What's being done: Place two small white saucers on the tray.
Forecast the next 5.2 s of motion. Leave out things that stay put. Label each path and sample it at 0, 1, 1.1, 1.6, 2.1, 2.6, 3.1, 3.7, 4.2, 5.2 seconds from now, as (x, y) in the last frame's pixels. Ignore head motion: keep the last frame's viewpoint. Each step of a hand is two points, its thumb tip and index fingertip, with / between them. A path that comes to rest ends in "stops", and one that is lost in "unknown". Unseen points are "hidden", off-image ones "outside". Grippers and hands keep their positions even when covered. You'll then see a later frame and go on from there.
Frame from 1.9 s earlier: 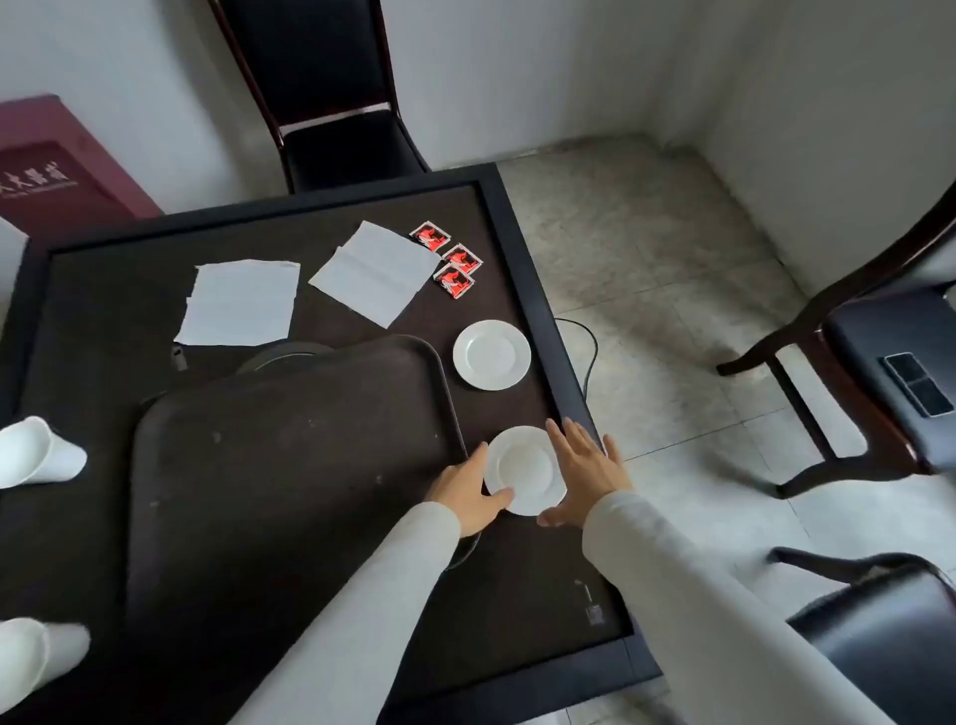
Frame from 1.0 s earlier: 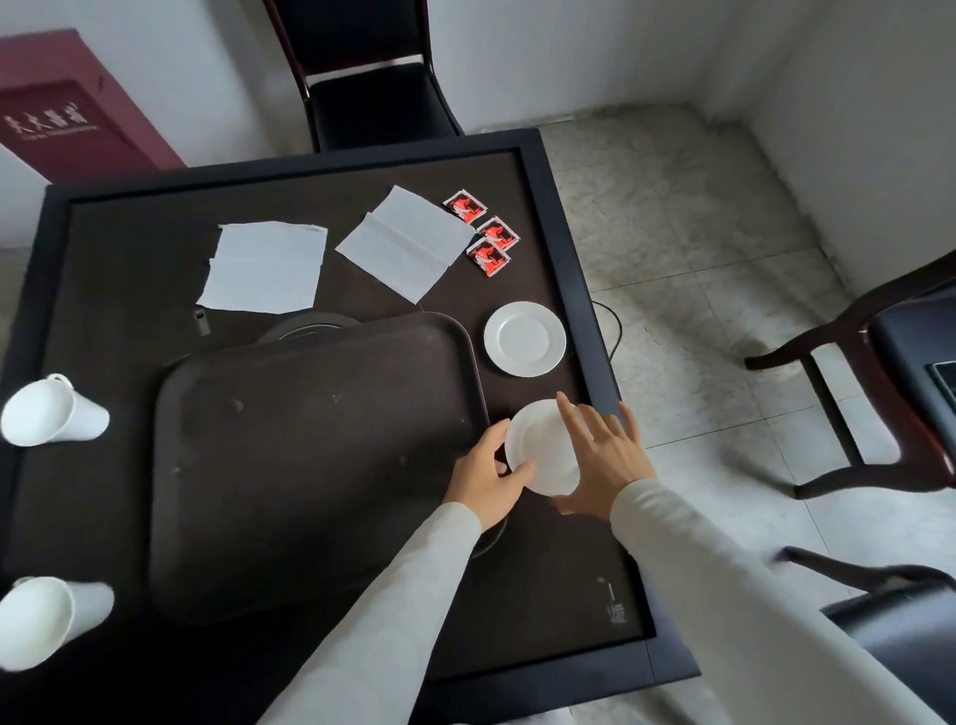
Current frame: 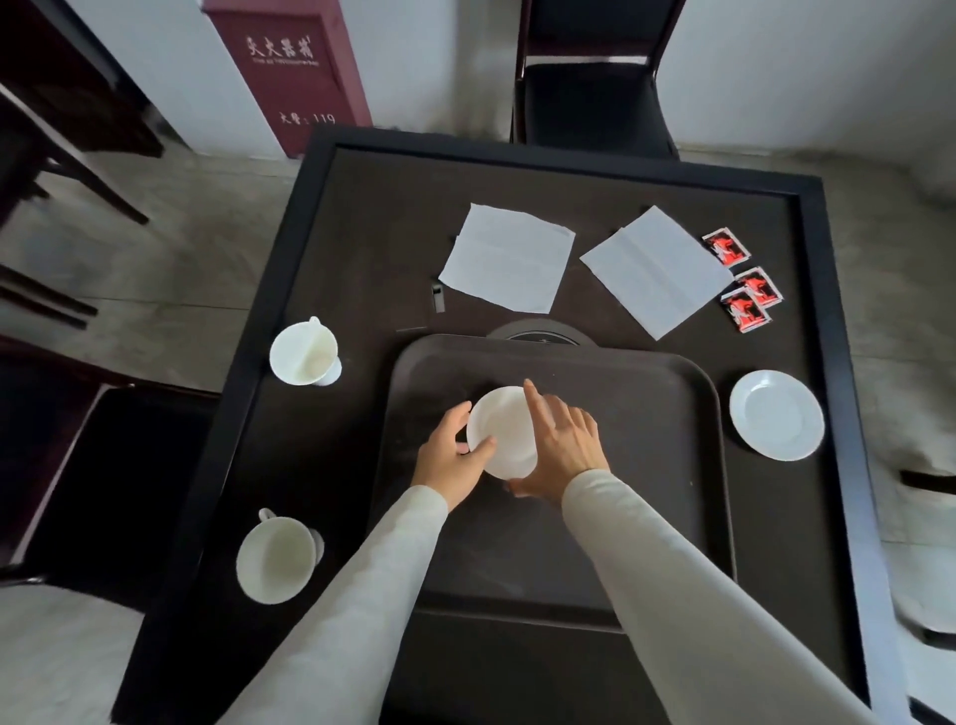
small white saucer: (511, 432) (483, 419) stops
small white saucer: (777, 414) (777, 414) (777, 414) (777, 414) (777, 414) (777, 414) (777, 413) (758, 418) (666, 428) (624, 433)
left hand: (493, 437)/(470, 401) (461, 423)/(435, 391) (461, 419)/(434, 389) (609, 417)/(586, 370) (774, 433)/(752, 377) (791, 431)/(752, 376) (790, 422)/(741, 375) (761, 424)/(711, 378) (661, 435)/(624, 398) (611, 445)/(581, 411)
right hand: (504, 485)/(531, 379) (474, 472)/(508, 371) (480, 467)/(518, 372) (645, 444)/(693, 384) (780, 462)/(829, 400) (774, 465)/(810, 379) (780, 464)/(811, 374) (755, 473)/(792, 378) (666, 483)/(695, 383) (620, 486)/(648, 396)

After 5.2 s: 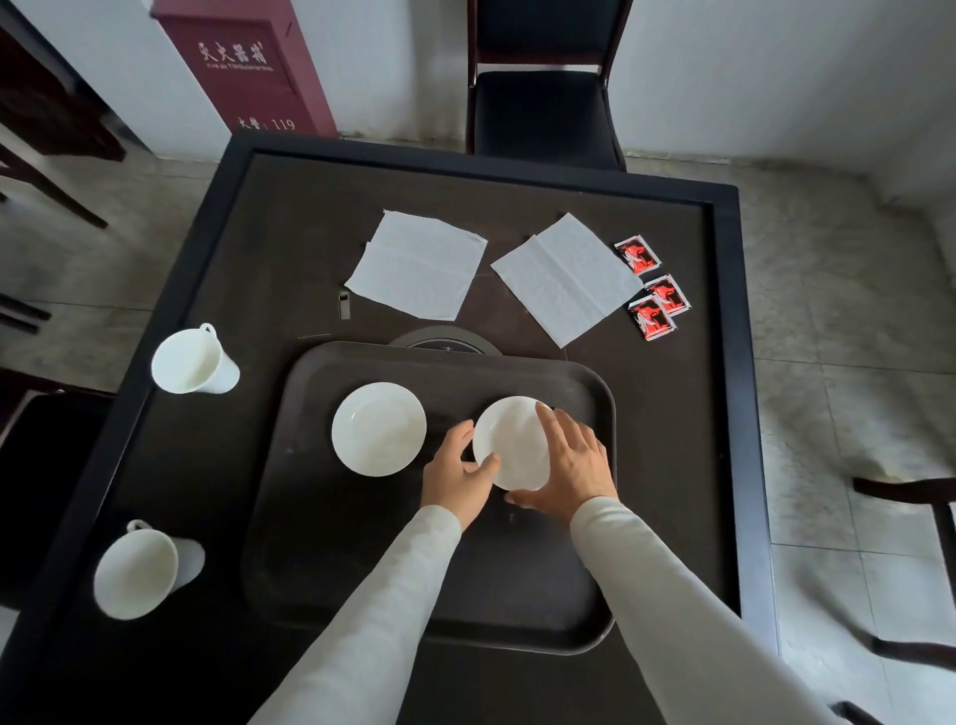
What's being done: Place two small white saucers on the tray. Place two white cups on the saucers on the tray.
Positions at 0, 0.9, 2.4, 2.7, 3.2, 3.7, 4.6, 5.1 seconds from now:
white cup with handle: (143, 571) (143, 571) (143, 571) (172, 559) (176, 550) (267, 489) (379, 426) (380, 424)
left hand: (494, 455)/(472, 420) (477, 467)/(457, 429) (60, 624)/(60, 598) (89, 557)/(98, 527) (112, 533)/(131, 511) (201, 467)/(214, 439) (330, 421)/(322, 404) (335, 425)/(323, 403)
right hand: (507, 496)/(541, 405) (506, 503)/(541, 406) (165, 618)/(198, 518) (115, 647)/(169, 527) (101, 619)/(170, 516) (208, 556)/(253, 474) (345, 470)/(382, 391) (345, 467)/(381, 387)

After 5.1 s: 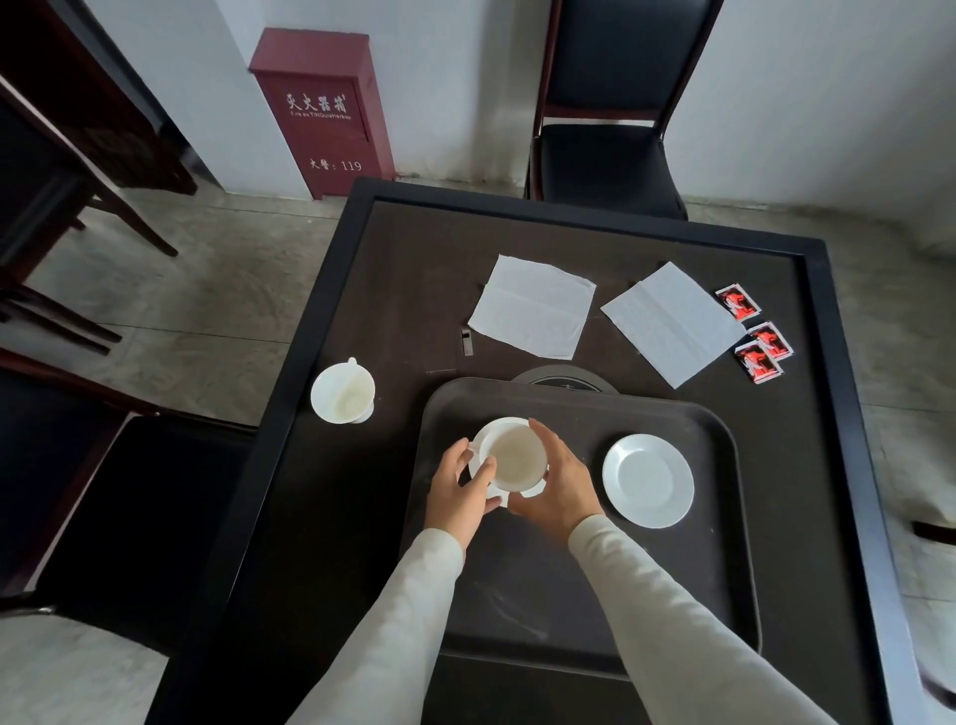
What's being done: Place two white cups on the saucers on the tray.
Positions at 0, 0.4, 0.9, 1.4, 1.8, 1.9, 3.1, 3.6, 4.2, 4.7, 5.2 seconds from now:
white cup with handle: (342, 393) (342, 393) (342, 393) (342, 393) (341, 393) (342, 394) (465, 402) (638, 441) (669, 466) stops
left hand: (490, 457)/(469, 436) (491, 461)/(470, 439) (431, 462)/(416, 440) (338, 420)/(311, 399) (343, 411)/(316, 396) (343, 411)/(318, 396) (451, 421)/(442, 382) (622, 445)/(613, 411) (642, 466)/(634, 458) (645, 475)/(632, 463) (642, 478)/(640, 463)
right hand: (502, 499)/(530, 422) (503, 500)/(532, 420) (474, 453)/(512, 370) (379, 429)/(389, 341) (351, 428)/(341, 347) (354, 428)/(339, 351) (439, 452)/(483, 379) (609, 484)/(660, 417) (647, 502)/(688, 448) (646, 506)/(688, 456) (645, 505)/(688, 456)

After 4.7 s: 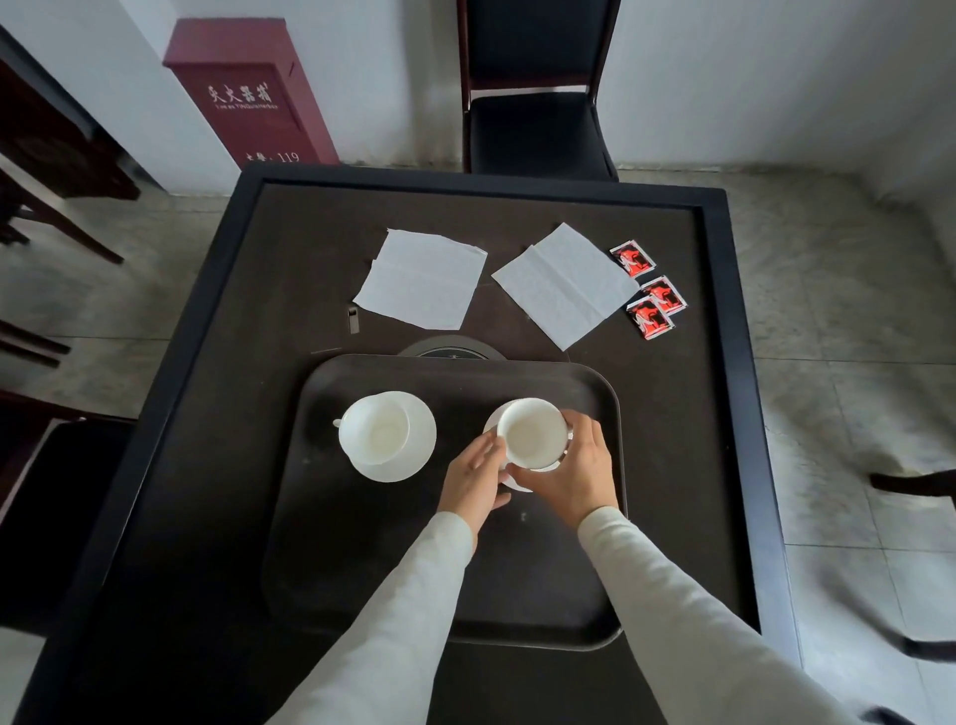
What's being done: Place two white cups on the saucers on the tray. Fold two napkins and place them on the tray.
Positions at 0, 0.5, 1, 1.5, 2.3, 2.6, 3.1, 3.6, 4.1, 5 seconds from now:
white paper napkin: (421, 280) (421, 280) (421, 280) (421, 280) (421, 280) (421, 280) (421, 280) (422, 279) (423, 275) (389, 303)
left hand: (503, 437)/(499, 426) (502, 440)/(504, 426) (502, 440)/(505, 426) (502, 441)/(504, 427) (364, 302)/(371, 302) (334, 268)/(338, 258) (369, 267)/(382, 239) (374, 269)/(383, 259) (379, 268)/(382, 270) (335, 307)/(334, 305)
right hand: (508, 469)/(554, 415) (505, 467)/(553, 415) (505, 468)/(556, 416) (501, 470)/(555, 417) (506, 335)/(524, 321) (478, 306)/(494, 288) (460, 291)/(471, 271) (465, 287)/(464, 284) (469, 283)/(468, 284) (455, 308)/(450, 308)

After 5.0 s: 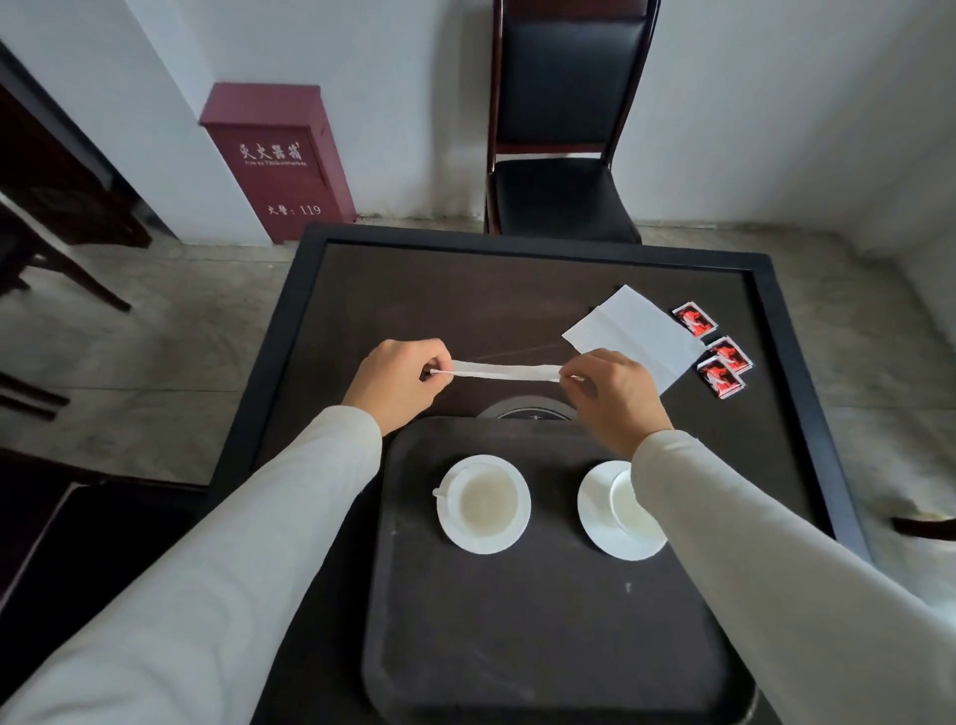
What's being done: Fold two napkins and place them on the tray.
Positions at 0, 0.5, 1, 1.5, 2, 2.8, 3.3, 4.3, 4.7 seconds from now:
white paper napkin: (505, 372) (489, 517) (480, 631) (480, 634) stops
left hand: (447, 375)/(447, 374) (422, 533)/(425, 535) (404, 672)/(409, 681) (411, 692)/(421, 679) (439, 662)/(449, 603) (432, 660)/(439, 591) (450, 400)/(453, 387) (600, 317)/(611, 305) (604, 314)/(602, 317)
right hand: (572, 377)/(565, 376) (577, 535)/(572, 539) (558, 670)/(556, 679) (540, 708)/(537, 690) (533, 666)/(526, 615) (528, 669)/(526, 609) (587, 433)/(585, 427) (667, 364)/(674, 354) (672, 371)/(672, 370)

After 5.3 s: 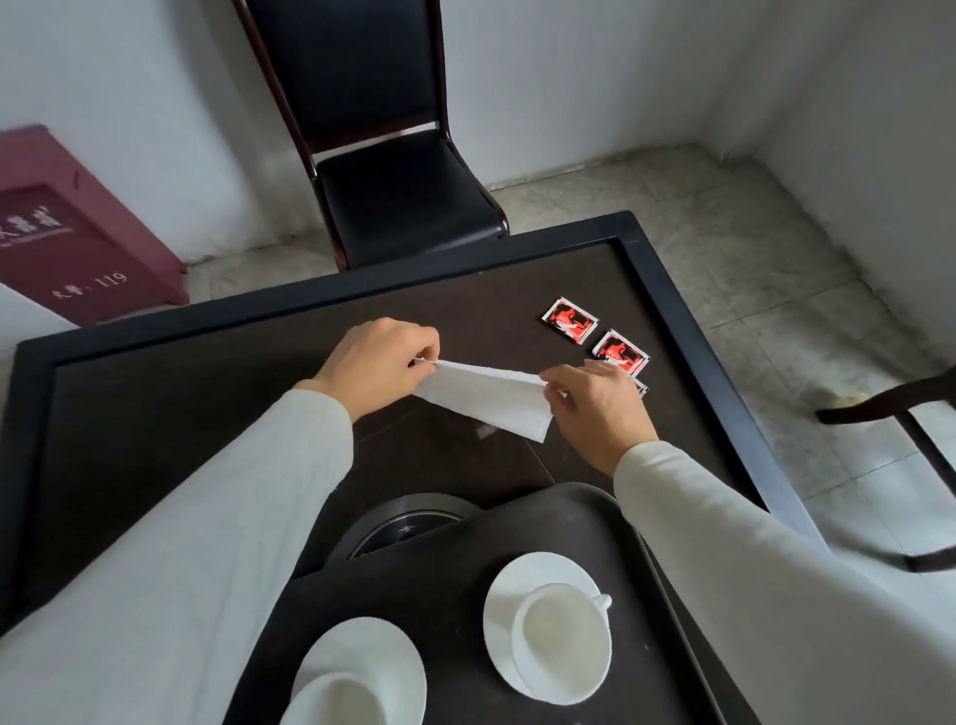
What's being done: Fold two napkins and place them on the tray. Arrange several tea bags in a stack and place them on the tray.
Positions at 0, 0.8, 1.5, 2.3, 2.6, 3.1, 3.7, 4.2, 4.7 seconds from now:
white paper napkin: (487, 395) (397, 515) outside outside outside outside outside stops
left hand: (431, 365)/(429, 363) (263, 609)/(255, 620) outside outside outside outside outside (476, 629)/(438, 527) (573, 496)/(531, 432)
right hand: (559, 386)/(549, 378) (482, 564)/(464, 564) outside outside outside outside outside (659, 611)/(649, 551) (666, 466)/(665, 435)

